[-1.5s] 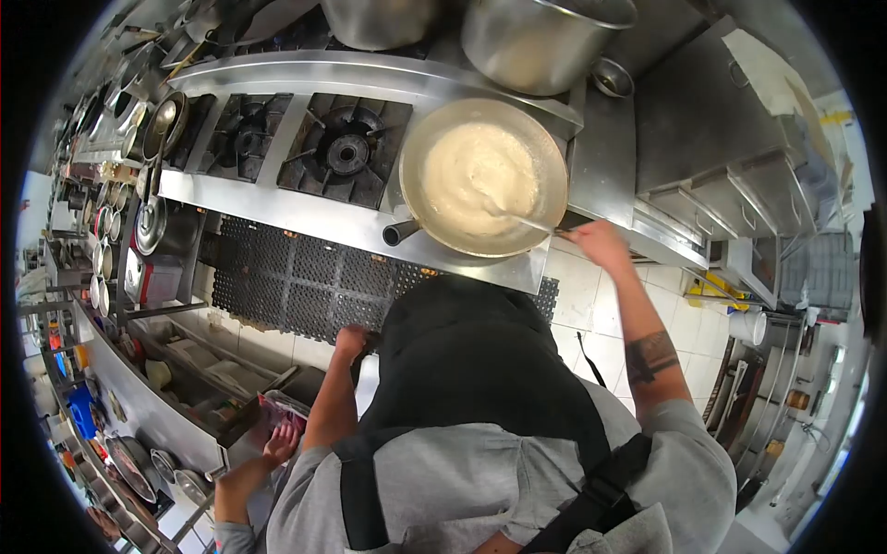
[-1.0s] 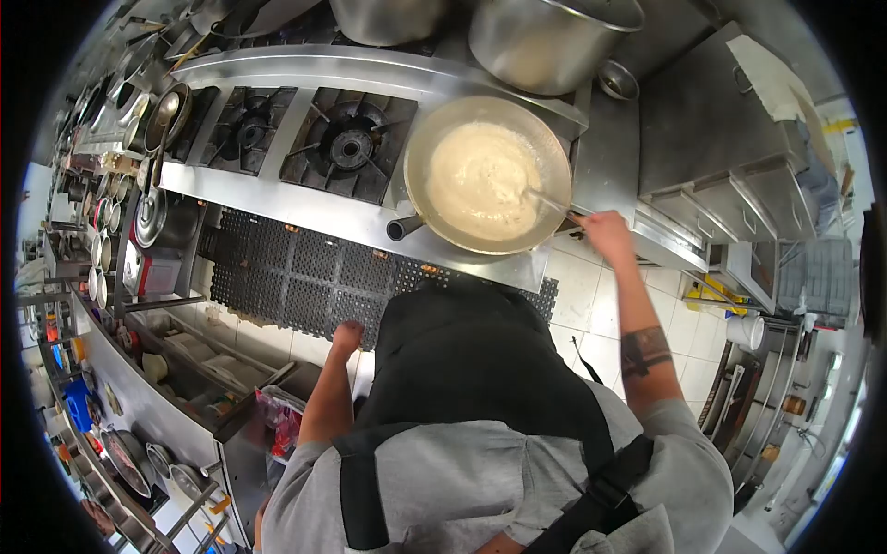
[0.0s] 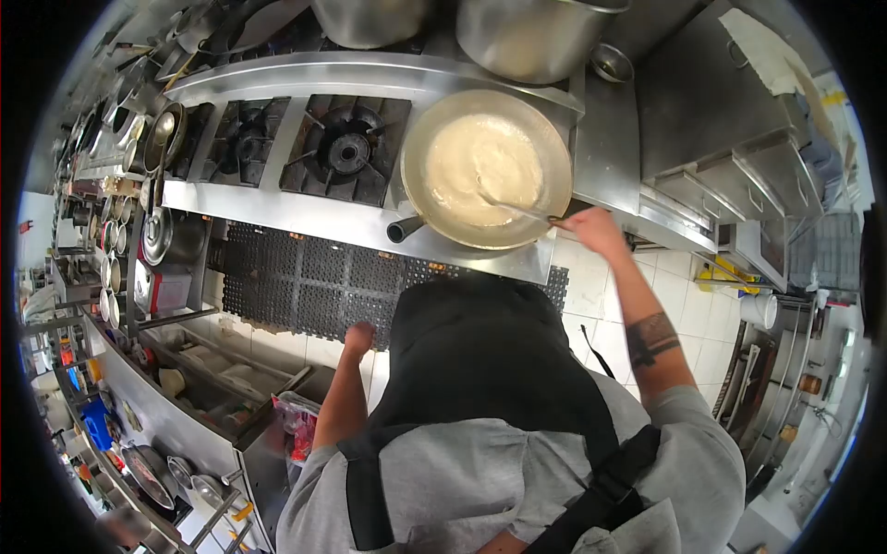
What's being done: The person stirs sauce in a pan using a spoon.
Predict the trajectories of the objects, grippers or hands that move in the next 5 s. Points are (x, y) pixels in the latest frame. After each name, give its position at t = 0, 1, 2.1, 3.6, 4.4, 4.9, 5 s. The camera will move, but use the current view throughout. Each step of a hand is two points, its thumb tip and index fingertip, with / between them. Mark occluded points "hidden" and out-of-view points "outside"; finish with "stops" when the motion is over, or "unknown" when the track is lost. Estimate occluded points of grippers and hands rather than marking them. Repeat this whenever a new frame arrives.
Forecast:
long metal spoon with brown handle: (521, 209) (516, 187) (534, 185) (553, 189) (551, 188) (516, 184) (520, 211)
right hand: (566, 216)/(570, 219) (555, 207)/(561, 210) (563, 206)/(566, 211) (581, 202)/(586, 207) (574, 210)/(581, 214) (553, 209)/(561, 213) (561, 216)/(569, 222)

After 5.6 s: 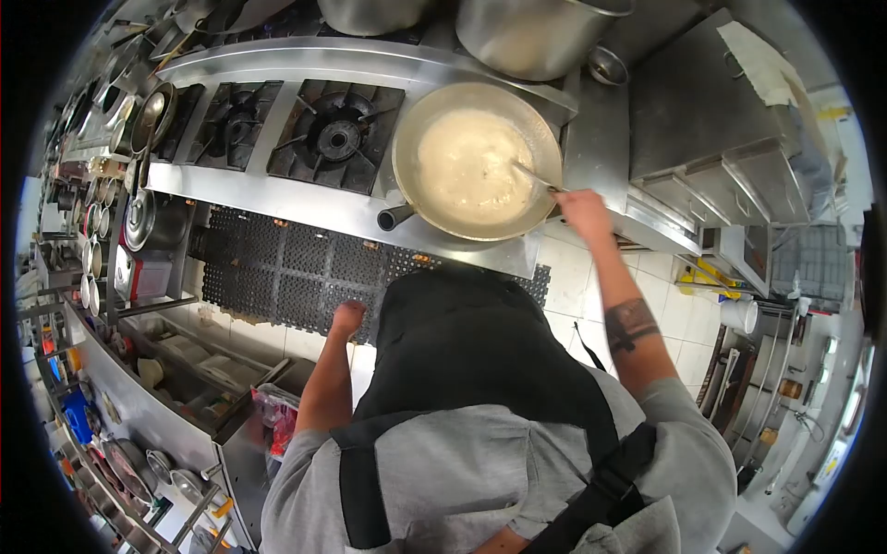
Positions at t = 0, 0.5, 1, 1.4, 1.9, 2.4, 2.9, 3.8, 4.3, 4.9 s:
long metal spoon with brown handle: (536, 179) (524, 193) (487, 240) (484, 250) (484, 249) (488, 251) (498, 245) (521, 220) (515, 189) (529, 216)
left hand: (362, 310)/(361, 308) (377, 251)/(363, 240) (367, 252)/(357, 245) (367, 254)/(356, 248) (370, 253)/(360, 248) (367, 260)/(353, 254) (368, 254)/(356, 249) (371, 286)/(360, 279) (363, 380)/(364, 379) (409, 397)/(404, 403)
right hand: (556, 201)/(561, 208) (554, 214)/(562, 220) (503, 269)/(516, 276) (490, 272)/(506, 277) (489, 267)/(507, 272) (497, 263)/(503, 270) (509, 259)/(515, 271) (537, 238)/(539, 243) (542, 216)/(546, 211) (572, 226)/(569, 217)

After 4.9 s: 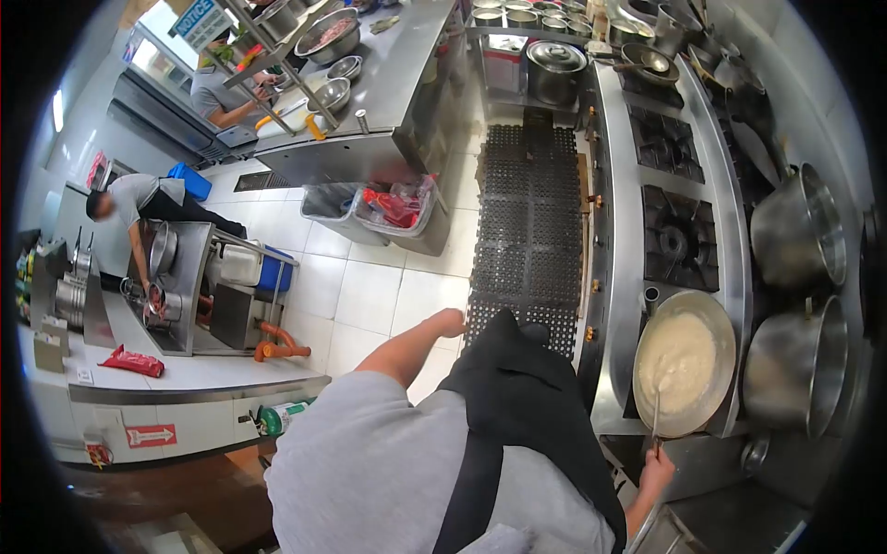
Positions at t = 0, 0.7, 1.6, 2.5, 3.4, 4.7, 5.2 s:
long metal spoon with brown handle: (657, 413) (662, 401) (663, 405) (695, 421) (675, 400) (682, 421) (701, 426)
left hand: (467, 331)/(457, 327) (462, 337)/(454, 336) (445, 343)/(438, 340) (444, 336)/(439, 334) (401, 358)/(396, 360) (467, 416)/(466, 413) (486, 402)/(482, 397)
right hand: (655, 449)/(659, 446) (657, 437)/(661, 437) (659, 440)/(664, 437) (682, 460)/(694, 454) (672, 437)/(675, 432) (669, 467)/(675, 462) (687, 456)/(695, 450)

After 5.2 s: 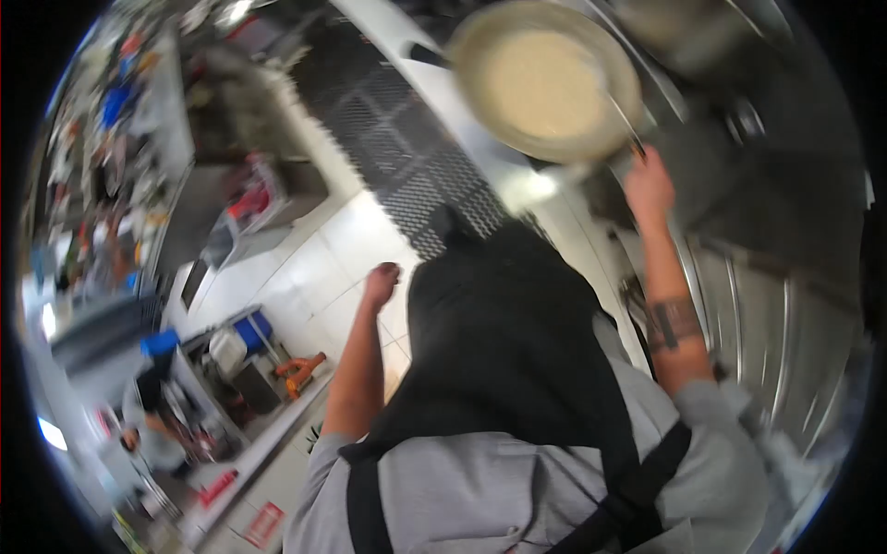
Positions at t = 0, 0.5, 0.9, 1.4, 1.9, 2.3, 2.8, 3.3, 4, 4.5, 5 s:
long metal spoon with brown handle: (622, 116) (594, 111) (622, 115) (577, 124) (618, 106) (582, 126) (612, 96) (626, 113) (602, 103) (598, 76) (566, 117)
left hand: (397, 270)/(397, 268) (400, 305)/(397, 309) (404, 305)/(403, 307) (414, 316)/(411, 321) (412, 308)/(409, 310) (409, 317)/(406, 319) (410, 316)/(408, 319) (414, 325)/(413, 320) (409, 309)/(408, 309) (409, 328)/(410, 333) (407, 320)/(406, 321)
right hand: (639, 161)/(644, 148) (628, 164)/(628, 156) (658, 162)/(662, 149) (623, 164)/(618, 160) (653, 158)/(657, 146) (624, 161)/(619, 157) (652, 151)/(655, 133) (651, 156)/(657, 142) (634, 142)/(633, 126) (644, 114)/(645, 101) (602, 134)/(601, 140)

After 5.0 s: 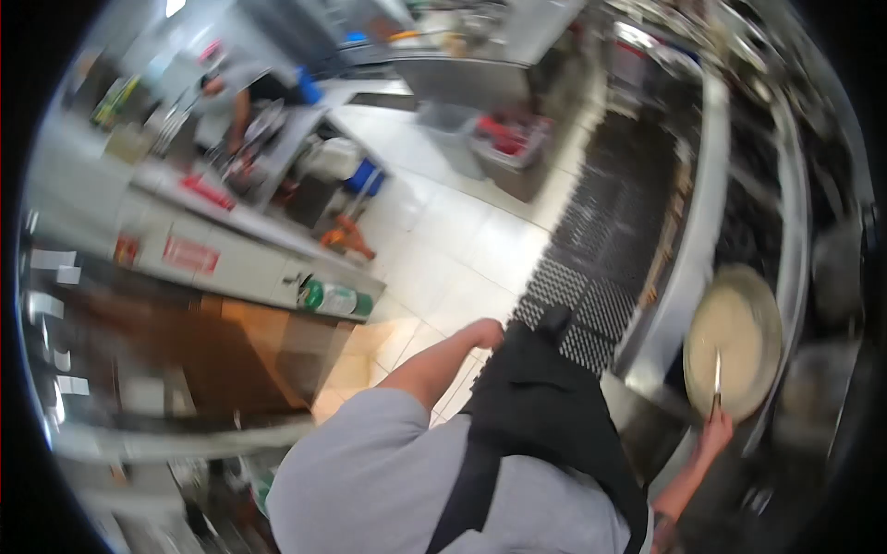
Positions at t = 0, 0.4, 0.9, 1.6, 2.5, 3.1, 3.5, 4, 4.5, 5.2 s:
long metal spoon with brown handle: (718, 377) (723, 397) (750, 411) (725, 384) (737, 399) (757, 386) (768, 408) (735, 382) (753, 379) (706, 382)
left hand: (498, 339)/(493, 337) (505, 333)/(505, 334) (530, 309)/(526, 311) (504, 330)/(499, 328) (497, 337)/(495, 335) (504, 333)/(501, 333) (505, 333)/(502, 332) (491, 331)/(487, 330) (504, 333)/(498, 330) (502, 337)/(498, 336)
right hand: (718, 407)/(714, 409) (712, 447)/(713, 441) (727, 450)/(736, 446) (714, 436)/(714, 428) (719, 437)/(724, 432) (739, 440)/(746, 432) (754, 434)/(766, 424) (731, 427)/(736, 419) (742, 435)/(750, 425) (711, 427)/(707, 422)

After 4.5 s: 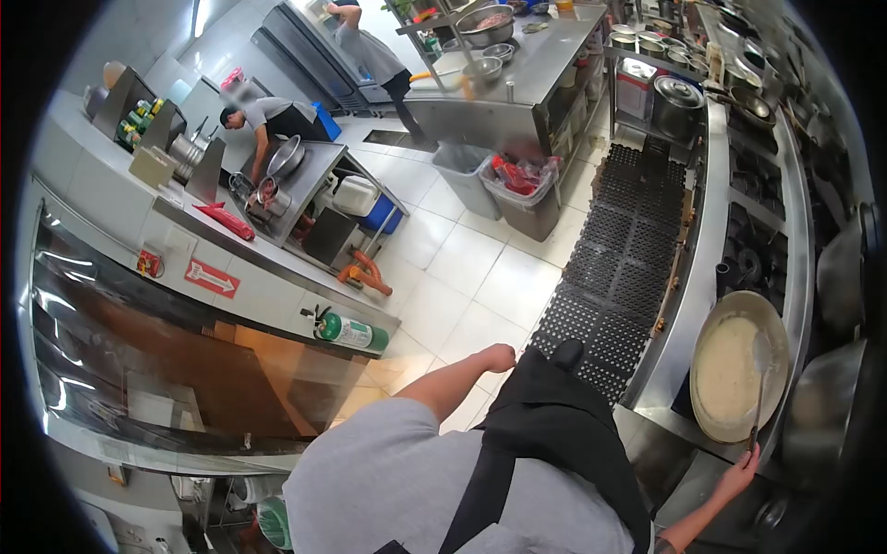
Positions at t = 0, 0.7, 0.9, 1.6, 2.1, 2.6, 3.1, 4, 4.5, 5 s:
long metal spoon with brown handle: (759, 396) (713, 403) (722, 398) (753, 430) (719, 405) (760, 397) (769, 425) (749, 400) (764, 409) (738, 423)
left hand: (515, 365)/(510, 363) (513, 369)/(510, 368) (511, 370)/(508, 368) (510, 373)/(506, 371) (513, 367)/(507, 365) (505, 374)/(498, 372) (516, 368)/(512, 369) (541, 358)/(539, 356) (514, 361)/(512, 360) (506, 375)/(504, 374)
right hand: (750, 452)/(758, 442) (719, 447)/(715, 442) (724, 448)/(722, 441) (737, 463)/(747, 459) (722, 448)/(717, 443) (753, 452)/(759, 443) (756, 462)/(765, 454) (739, 448)/(738, 442) (750, 447)/(758, 439) (738, 458)/(736, 455)

